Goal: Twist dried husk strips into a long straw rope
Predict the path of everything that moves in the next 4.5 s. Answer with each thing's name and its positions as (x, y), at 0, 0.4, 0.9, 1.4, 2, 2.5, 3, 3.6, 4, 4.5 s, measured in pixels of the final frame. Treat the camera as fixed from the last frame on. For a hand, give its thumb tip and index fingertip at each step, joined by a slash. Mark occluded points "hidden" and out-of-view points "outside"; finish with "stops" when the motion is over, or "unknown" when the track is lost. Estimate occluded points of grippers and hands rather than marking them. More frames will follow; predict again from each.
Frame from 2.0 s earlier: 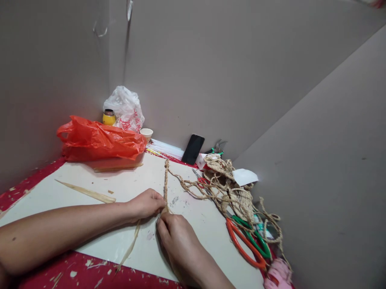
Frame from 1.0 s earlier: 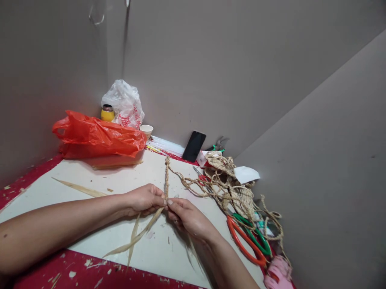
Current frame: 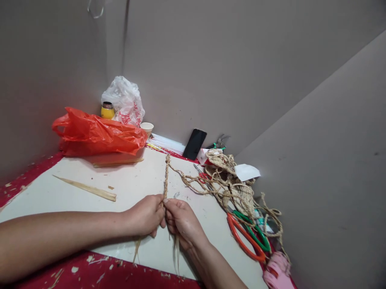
left hand: (168, 213)/(167, 214) (164, 194)/(163, 200) (167, 202)/(168, 212) (169, 203)/(162, 209) (169, 205)/(164, 211) (172, 203)/(166, 207) (172, 203)/(167, 211) (166, 209)/(166, 217) (168, 219)/(169, 218) (165, 204)/(166, 211)
right hand: (163, 198)/(166, 215) (168, 200)/(168, 206) (167, 203)/(168, 213) (171, 205)/(171, 217) (164, 212)/(161, 224) (181, 194)/(185, 212) (166, 198)/(169, 213) (165, 200)/(173, 216) (163, 202)/(168, 216) (166, 202)/(167, 212)

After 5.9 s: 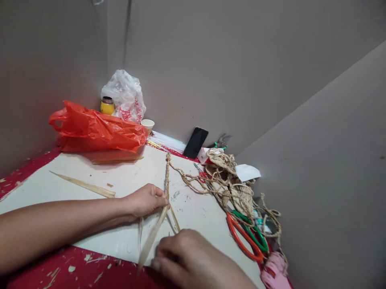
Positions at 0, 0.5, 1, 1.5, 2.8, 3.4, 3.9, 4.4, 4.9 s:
dried husk strip: (85, 185) (85, 185) (85, 185) (85, 185) (153, 230) (163, 235) (163, 202) (51, 178) (81, 185)
left hand: (173, 203)/(165, 208) (171, 206)/(165, 212) (165, 209)/(162, 211) (138, 204)/(133, 207) (162, 207)/(156, 203) (170, 214)/(164, 204) (173, 179)/(160, 179) (116, 149)/(111, 146) (171, 193)/(166, 194)
right hand: (163, 249)/(171, 262) (164, 201)/(171, 216) (165, 200)/(173, 214) (169, 200)/(176, 213) (170, 200)/(173, 216) (167, 202)/(175, 215) (165, 202)/(176, 215) (165, 202)/(174, 214) (168, 198)/(172, 210)

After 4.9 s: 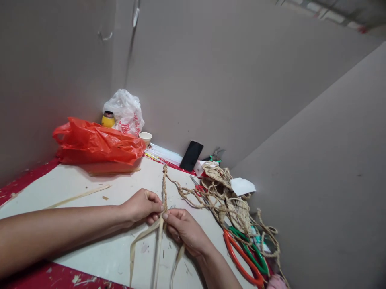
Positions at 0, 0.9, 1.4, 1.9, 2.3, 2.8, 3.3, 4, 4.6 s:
left hand: (167, 208)/(162, 209) (164, 212)/(163, 213) (162, 215)/(163, 218) (158, 215)/(157, 219) (155, 216)/(154, 221) (158, 217)/(159, 220) (160, 236)/(161, 228) (165, 223)/(163, 234) (164, 222)/(159, 229)
right hand: (164, 213)/(167, 226) (165, 213)/(169, 229) (166, 212)/(172, 230) (160, 216)/(166, 232) (158, 217)/(162, 232) (159, 213)/(166, 231) (160, 219)/(167, 231) (162, 225)/(166, 236) (167, 224)/(173, 238)

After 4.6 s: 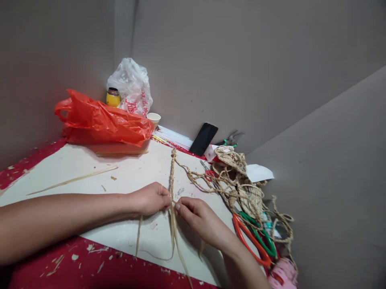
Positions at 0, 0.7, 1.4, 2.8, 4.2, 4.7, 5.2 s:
left hand: (173, 203)/(167, 210) (177, 206)/(170, 210) (169, 204)/(165, 212) (167, 224)/(155, 229) (165, 206)/(159, 210) (165, 207)/(159, 210) (170, 212)/(161, 213)
right hand: (175, 205)/(182, 219) (163, 232)/(174, 253) (169, 198)/(178, 213) (170, 197)/(171, 209) (164, 205)/(165, 216) (157, 207)/(160, 227) (163, 242)/(173, 263)

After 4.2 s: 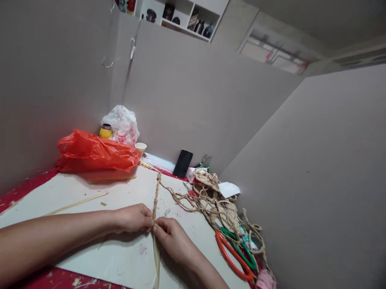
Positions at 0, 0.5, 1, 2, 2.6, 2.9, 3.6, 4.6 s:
dried husk strip: (77, 203) (77, 203) (77, 203) (77, 203) (61, 208) (74, 207) (134, 238) (139, 270)
left hand: (155, 226)/(149, 231) (155, 227)/(149, 231) (159, 229)/(151, 232) (152, 216)/(150, 224) (105, 191)/(100, 192) (103, 195)/(98, 197) (157, 217)/(153, 219) (153, 231)/(150, 228)
right hand: (153, 225)/(155, 237) (147, 228)/(151, 248) (153, 256)/(163, 277) (158, 219)/(165, 236) (158, 219)/(166, 236) (158, 220)/(165, 237) (160, 219)/(165, 238) (154, 221)/(165, 241)

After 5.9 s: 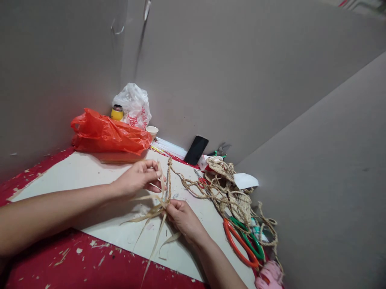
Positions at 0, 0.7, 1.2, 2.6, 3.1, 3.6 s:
dried husk strip: (148, 198) (130, 172) (91, 176) stops
left hand: (166, 174)/(158, 173) (139, 176)/(133, 179) (167, 198)/(163, 198) (166, 200)/(163, 202) stops
right hand: (163, 204)/(170, 215) (162, 202)/(169, 215) (165, 201)/(166, 213) (163, 201)/(173, 215) (161, 202)/(168, 217) (162, 202)/(159, 215)

